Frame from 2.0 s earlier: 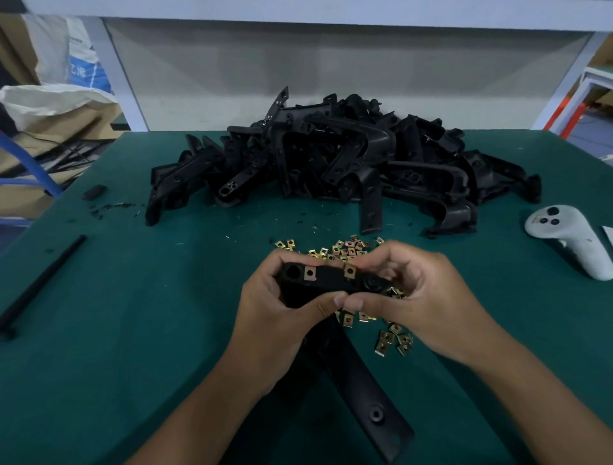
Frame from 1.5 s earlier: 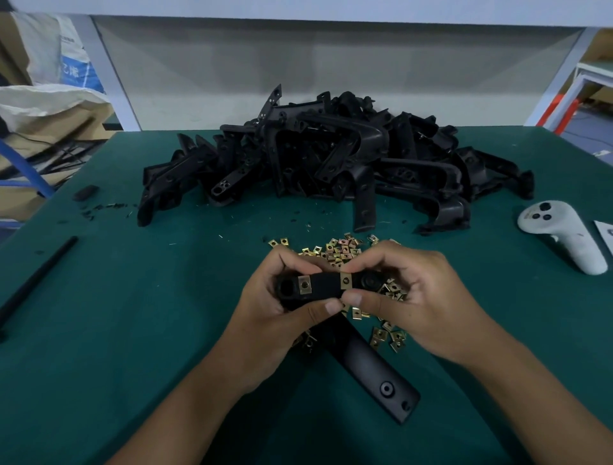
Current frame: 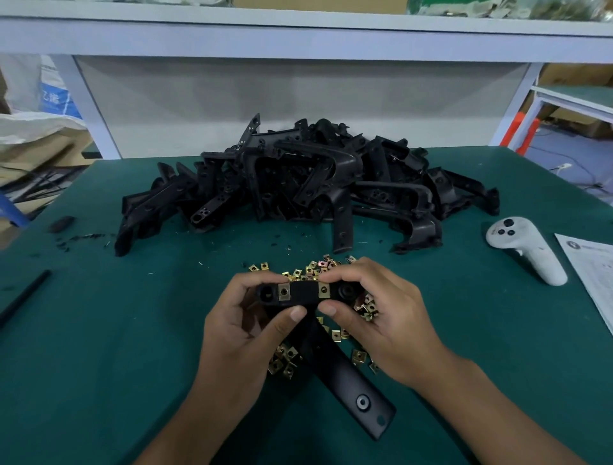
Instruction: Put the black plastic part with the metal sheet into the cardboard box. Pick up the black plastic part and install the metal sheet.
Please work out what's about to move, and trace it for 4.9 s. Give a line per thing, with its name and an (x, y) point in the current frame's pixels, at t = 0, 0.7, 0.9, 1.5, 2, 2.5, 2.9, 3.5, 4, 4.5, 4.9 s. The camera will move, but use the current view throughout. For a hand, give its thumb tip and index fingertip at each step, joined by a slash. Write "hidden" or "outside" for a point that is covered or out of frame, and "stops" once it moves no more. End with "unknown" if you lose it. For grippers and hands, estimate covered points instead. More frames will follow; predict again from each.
black plastic part: (318, 343) outside outside hidden hidden hidden hidden hidden hidden hidden hidden
black plastic part: (412, 223) (412, 223) (412, 223) (412, 223) (412, 223) (418, 209) (330, 302) (298, 335) (282, 342) (285, 343) (293, 344)
brass metal clip: (324, 290) outside outside hidden hidden hidden hidden hidden hidden hidden hidden
brass metal clip: hidden hidden hidden hidden hidden hidden hidden hidden (330, 312) (329, 288) (339, 270)
left hand: (298, 311)/(285, 286) (546, 452)/(536, 397) outside (526, 374)/(506, 375) unknown
right hand: (326, 295)/(323, 271) outside outside outside (402, 248)/(435, 222) (419, 221)/(428, 210) (310, 295)/(319, 295) (313, 309)/(316, 309) (312, 323)/(313, 306) (330, 295)/(323, 287) (339, 271)/(330, 272)

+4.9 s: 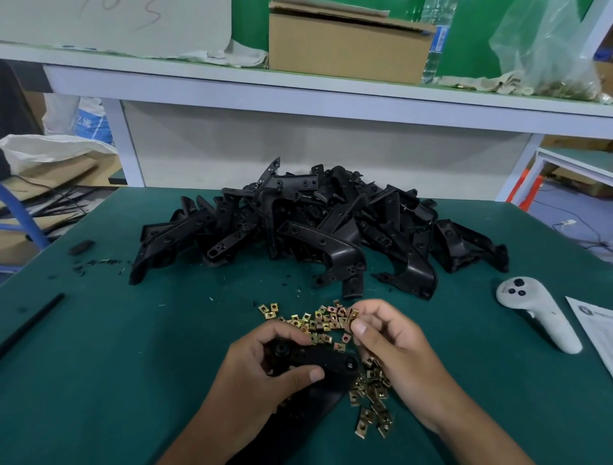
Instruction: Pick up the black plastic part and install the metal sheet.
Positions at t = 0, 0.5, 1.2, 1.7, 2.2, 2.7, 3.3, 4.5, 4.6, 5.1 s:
black plastic part: (302, 398) (309, 405) (310, 412) (312, 424) (309, 426) (307, 431) (306, 436) (301, 405) (301, 407) (300, 421)
brass metal clip: (352, 321) (324, 349) (318, 358) (332, 344) (337, 345) (335, 355) (335, 363) (305, 343) (305, 344) (305, 356)
brass metal clip: hidden hidden hidden hidden hidden hidden hidden (354, 333) (352, 333) (345, 343)
left hand: (329, 377)/(308, 348) (329, 358)/(320, 357) (315, 360)/(315, 364) (316, 388)/(319, 348) (345, 398)/(327, 353) (343, 398)/(322, 356) (342, 400)/(327, 343) (316, 358)/(316, 334) (316, 357)/(318, 338) (332, 383)/(315, 354)
right hand: (353, 323)/(343, 323) (326, 355)/(319, 343) (323, 364)/(308, 340) (339, 344)/(332, 344) (345, 346)/(343, 346) (340, 348)/(326, 342) (340, 355)/(332, 352) (357, 336)/(360, 309) (356, 334)/(358, 307) (346, 342)/(346, 318)

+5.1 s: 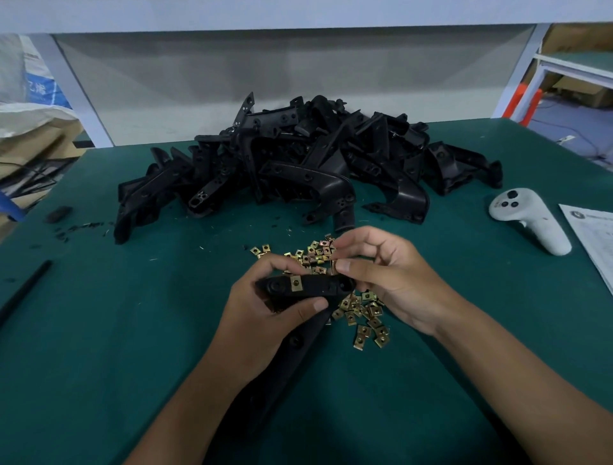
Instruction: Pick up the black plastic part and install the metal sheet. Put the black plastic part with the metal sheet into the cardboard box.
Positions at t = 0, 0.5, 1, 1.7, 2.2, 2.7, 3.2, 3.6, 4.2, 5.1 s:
black plastic part: (297, 340) (297, 341) (296, 340) (295, 341) (295, 335) (312, 325) outside hidden hidden hidden
black plastic part: (320, 182) (320, 182) (320, 182) (320, 182) (320, 182) (320, 182) (320, 182) (320, 182) (320, 182) (275, 318)
brass metal clip: (296, 283) (298, 285) (300, 287) (297, 283) (287, 277) (294, 265) (596, 340) hidden hidden hidden
brass metal clip: (334, 266) (331, 278) (330, 271) (332, 278) (323, 274) (333, 258) outside hidden hidden hidden
left hand: (325, 304)/(306, 280) (328, 304)/(303, 286) (328, 304)/(307, 286) (327, 298)/(305, 278) (319, 295)/(295, 277) (301, 281)/(301, 261) (607, 368)/(582, 323) unknown
right hand: (335, 265)/(333, 242) (331, 275)/(329, 255) (331, 270)/(329, 251) (331, 275)/(335, 263) (322, 282)/(317, 231) (329, 265)/(337, 220) outside unknown

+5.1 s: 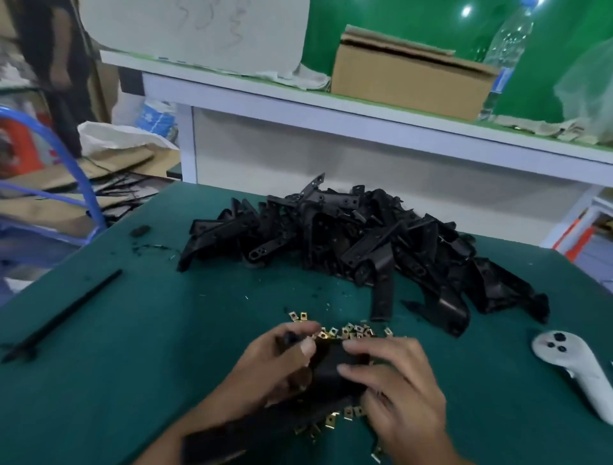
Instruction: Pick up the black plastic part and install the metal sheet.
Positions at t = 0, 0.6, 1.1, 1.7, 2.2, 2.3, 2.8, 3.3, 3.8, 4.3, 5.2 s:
black plastic part: (306, 398) (294, 386) (301, 405) (306, 408) (308, 410) (308, 411) (313, 417) (317, 425) (320, 429) (321, 437) (318, 442)
brass metal clip: hidden hidden (382, 341) (386, 339) (390, 337) (390, 338) (359, 352) (360, 346) (338, 368) (345, 358) (345, 376)
left hand: (319, 349)/(321, 334) (308, 347)/(293, 329) (327, 371)/(306, 343) (333, 377)/(310, 345) (336, 380)/(311, 345) (336, 381)/(311, 346) (327, 362)/(322, 366) (327, 365)/(323, 363) (335, 372)/(339, 366) (338, 386)/(330, 364) (350, 421)/(334, 379)
right hand: (361, 357)/(340, 358) (333, 400)/(339, 392) (388, 335)/(381, 332) (394, 345)/(390, 312) (390, 340)/(379, 321) (391, 335)/(380, 326) (359, 348)/(353, 343) (359, 345)/(357, 337) (348, 366)/(339, 361) (349, 358)/(340, 362) (352, 365)/(340, 370)

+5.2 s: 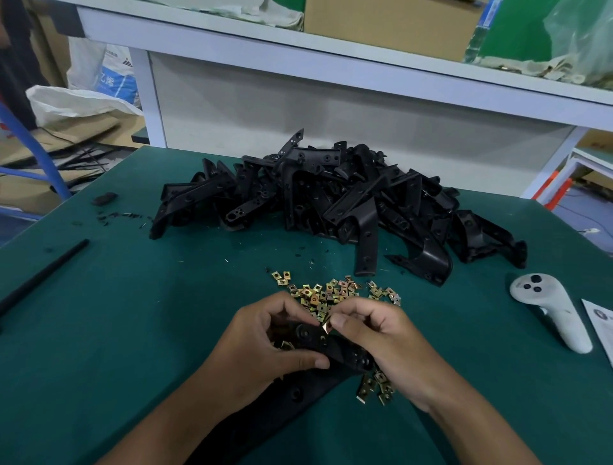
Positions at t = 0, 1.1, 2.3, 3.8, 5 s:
black plastic part: (302, 388) (300, 414) (300, 368) (298, 366) (305, 363)
brass metal clip: (328, 326) (332, 355) (305, 308) (309, 312) (306, 305)
brass metal clip: hidden hidden (356, 291) (347, 304) (342, 305)
left hand: (334, 367)/(316, 329) (331, 388)/(319, 352) (313, 330)/(308, 286) (322, 327)/(309, 298) (313, 327)/(310, 292)
right hand: (334, 314)/(323, 320) (329, 341)/(334, 363) (364, 293)/(355, 280) (352, 293)/(337, 299) (332, 327)/(340, 295)

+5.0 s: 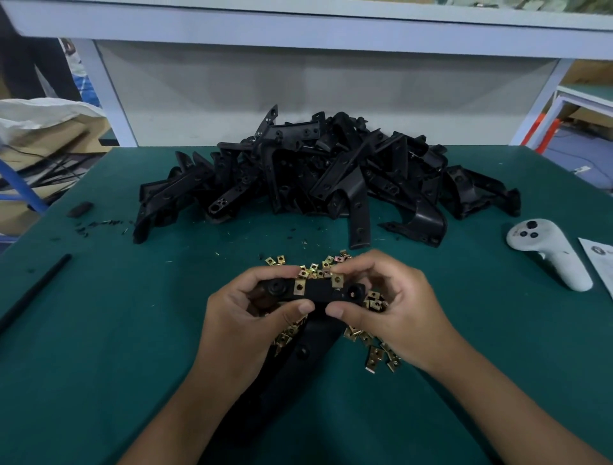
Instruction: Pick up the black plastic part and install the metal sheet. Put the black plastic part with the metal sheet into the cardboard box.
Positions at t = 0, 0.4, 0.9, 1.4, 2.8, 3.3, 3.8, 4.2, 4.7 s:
black plastic part: (306, 345) (305, 344) (301, 348) (430, 389) hidden hidden hidden hidden hidden
black plastic part: (420, 215) (420, 215) (420, 215) (420, 215) (420, 215) (434, 205) (295, 302) (284, 314) (294, 312)
brass metal clip: (300, 287) (298, 288) (299, 288) (421, 310) hidden hidden hidden hidden hidden
brass metal clip: (337, 281) (337, 288) (342, 285) (480, 316) hidden hidden hidden hidden hidden
brass metal clip: hidden hidden hidden hidden hidden hidden hidden (350, 309) (370, 251)
left hand: (310, 308)/(302, 273) (312, 306)/(298, 273) (319, 310)/(304, 281) (444, 351)/(430, 308) (297, 268)/(302, 300) (265, 268)/(270, 286) (279, 282)/(286, 281) (295, 272)/(289, 289) (296, 280)/(301, 270)
right hand: (330, 305)/(334, 271) (331, 304)/(334, 277) (334, 295)/(340, 265) (465, 327)/(485, 285) (538, 314)/(530, 343) (446, 207)/(460, 184) (366, 247)/(332, 250) (344, 312)/(344, 304) (374, 250)/(367, 252)

